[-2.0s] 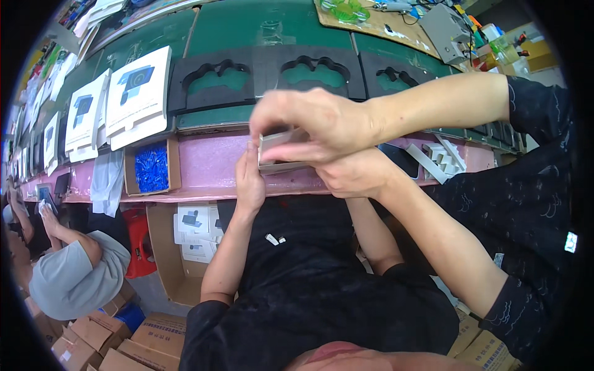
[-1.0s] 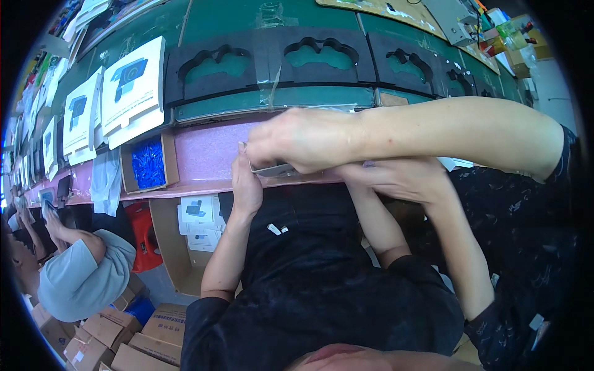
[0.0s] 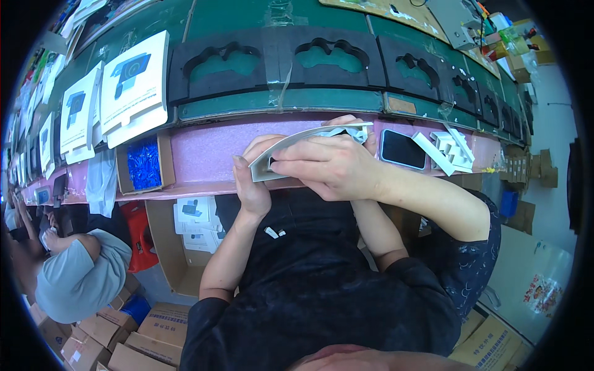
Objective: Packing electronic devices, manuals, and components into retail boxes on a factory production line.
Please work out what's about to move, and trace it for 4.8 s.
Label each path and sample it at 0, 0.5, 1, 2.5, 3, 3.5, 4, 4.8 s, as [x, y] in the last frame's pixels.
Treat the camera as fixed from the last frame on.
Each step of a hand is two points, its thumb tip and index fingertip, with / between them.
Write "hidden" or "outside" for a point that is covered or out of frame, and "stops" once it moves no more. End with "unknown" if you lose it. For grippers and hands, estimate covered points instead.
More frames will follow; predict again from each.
white retail box with device inside: [306, 142] [305, 143] [305, 152] [256, 148] [253, 144] [267, 156] [267, 159] [279, 163]
left hand: [230, 156]/[282, 141] [258, 177]/[270, 143] [264, 164]/[275, 139] [203, 154]/[222, 132] [165, 164]/[212, 130] [186, 161]/[238, 145] [191, 169]/[242, 151] [210, 174]/[231, 150]
right hand: [300, 177]/[278, 169] [301, 191]/[280, 178] [369, 129]/[331, 126] [329, 117]/[317, 100] [218, 200]/[209, 186] [233, 214]/[232, 201] [243, 204]/[232, 193] [290, 193]/[281, 175]

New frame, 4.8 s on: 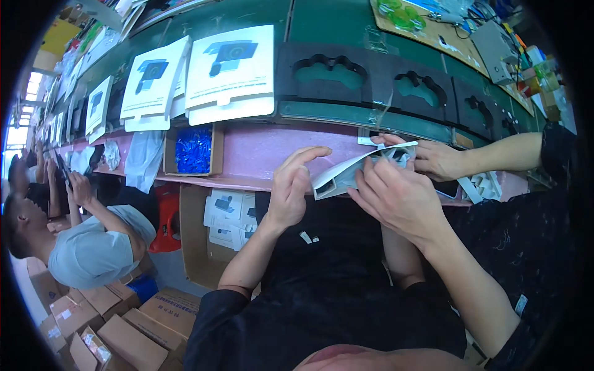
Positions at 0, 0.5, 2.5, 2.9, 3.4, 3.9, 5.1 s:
white retail box with device inside: [357, 170] [340, 177] hidden [336, 145] [335, 158] [327, 175] [331, 186]
stack of flat white retail boxes: [154, 82] [154, 82] [158, 78] [131, 68] [188, 254] hidden hidden
left hand: [306, 168]/[321, 152] [228, 123]/[229, 90] [165, 116]/[168, 76] [116, 119]/[104, 97] [157, 258]/[149, 244] [247, 216]/[241, 201] [307, 217]/[303, 211]
right hand: [363, 197]/[358, 181] [369, 189]/[357, 169] unknown

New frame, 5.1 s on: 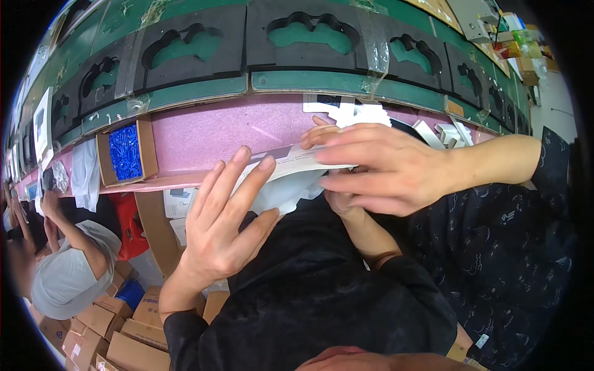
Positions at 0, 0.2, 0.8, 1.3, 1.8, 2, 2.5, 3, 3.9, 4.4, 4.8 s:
white retail box with device inside: [290, 174] [282, 178] [267, 170] [250, 148] [242, 143] [242, 146] [233, 143] [226, 148] [259, 148] [258, 146] [247, 153]
left hand: [267, 216]/[260, 213] [264, 224]/[260, 218] [239, 190]/[232, 179] [174, 175]/[170, 134] [187, 161]/[193, 139] [189, 170]/[196, 157] [222, 150]/[182, 120] [203, 162]/[196, 157] [212, 176]/[210, 166] [236, 162]/[229, 142] [200, 172]/[199, 150]
right hand: [337, 194]/[316, 173] [332, 200]/[295, 170] [334, 193]/[302, 169] [303, 141]/[304, 102] [301, 119]/[294, 103] [298, 119]/[291, 126] [286, 132]/[287, 129] [260, 139]/[278, 129] [275, 145]/[287, 139] [281, 147]/[282, 139] [274, 150]/[279, 140]

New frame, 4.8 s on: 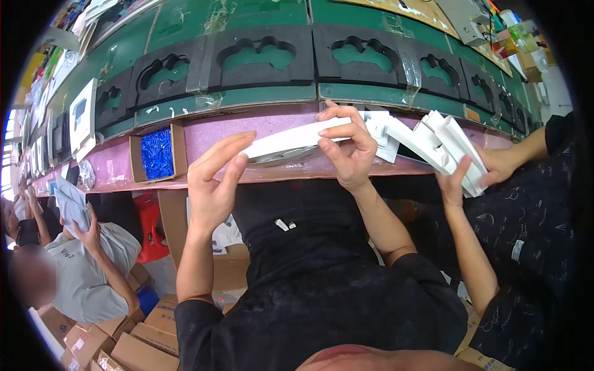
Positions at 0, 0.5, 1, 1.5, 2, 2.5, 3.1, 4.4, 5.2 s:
white retail box with device inside: [292, 144] [293, 147] [287, 150] [276, 145] [267, 143] [264, 143] [265, 142] [254, 146] [248, 147]
left hand: [248, 159]/[249, 138] [246, 163]/[253, 144] [246, 167]/[251, 151] [241, 154]/[243, 139] [235, 146]/[237, 131] [232, 147]/[234, 134] [226, 153]/[231, 140] [216, 169]/[221, 148] [208, 161]/[212, 146]
right hand: [316, 144]/[321, 134] [320, 149]/[316, 123] [314, 154]/[309, 130] [302, 145]/[295, 124] [304, 136]/[289, 119] [295, 136]/[281, 121] [292, 139]/[284, 124] [301, 134]/[289, 118] [291, 143]/[282, 127]

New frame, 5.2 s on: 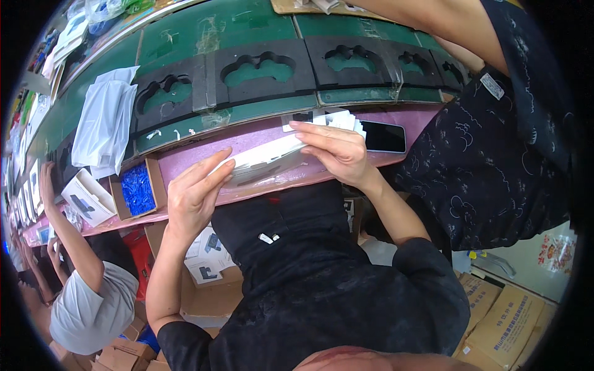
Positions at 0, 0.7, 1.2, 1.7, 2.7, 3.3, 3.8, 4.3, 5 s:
white retail box with device inside: [267, 158] [252, 162] [261, 164] [260, 164] [246, 162] [237, 161] [231, 164] [225, 170] [220, 175]
left hand: [227, 178]/[232, 161] [214, 184]/[212, 165] [228, 185]/[234, 166] [230, 181]/[237, 164] [233, 176]/[230, 163] [228, 176]/[224, 165] [224, 180]/[221, 172] [217, 182]/[211, 175] [212, 185]/[206, 174]
right hand: [305, 149]/[298, 135] [302, 148]/[294, 135] [298, 153]/[288, 142] [295, 157]/[288, 143] [267, 163]/[255, 151] [247, 172]/[248, 164] [244, 173]/[246, 164] [240, 176]/[236, 164] [234, 182]/[229, 170]

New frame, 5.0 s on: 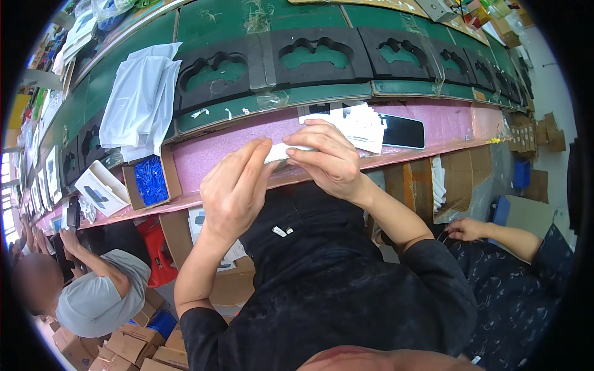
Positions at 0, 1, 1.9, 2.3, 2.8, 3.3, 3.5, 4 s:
white retail box with device inside: [278, 154] [271, 163] [284, 170] [430, 45] [500, 103] [478, 118] [482, 134] [485, 132]
left hand: [268, 165]/[266, 152] [260, 174]/[264, 158] [223, 163]/[210, 125] [220, 116]/[221, 90] [236, 136]/[238, 118] [228, 148]/[231, 135] [250, 144]/[252, 132] [243, 146]/[240, 135]
right hand: [290, 162]/[289, 149] [289, 170]/[286, 165] [319, 158]/[317, 135] [465, 83]/[458, 73] [511, 121]/[517, 120] [491, 126]/[495, 126] [489, 131]/[493, 134] [427, 43]/[429, 30]

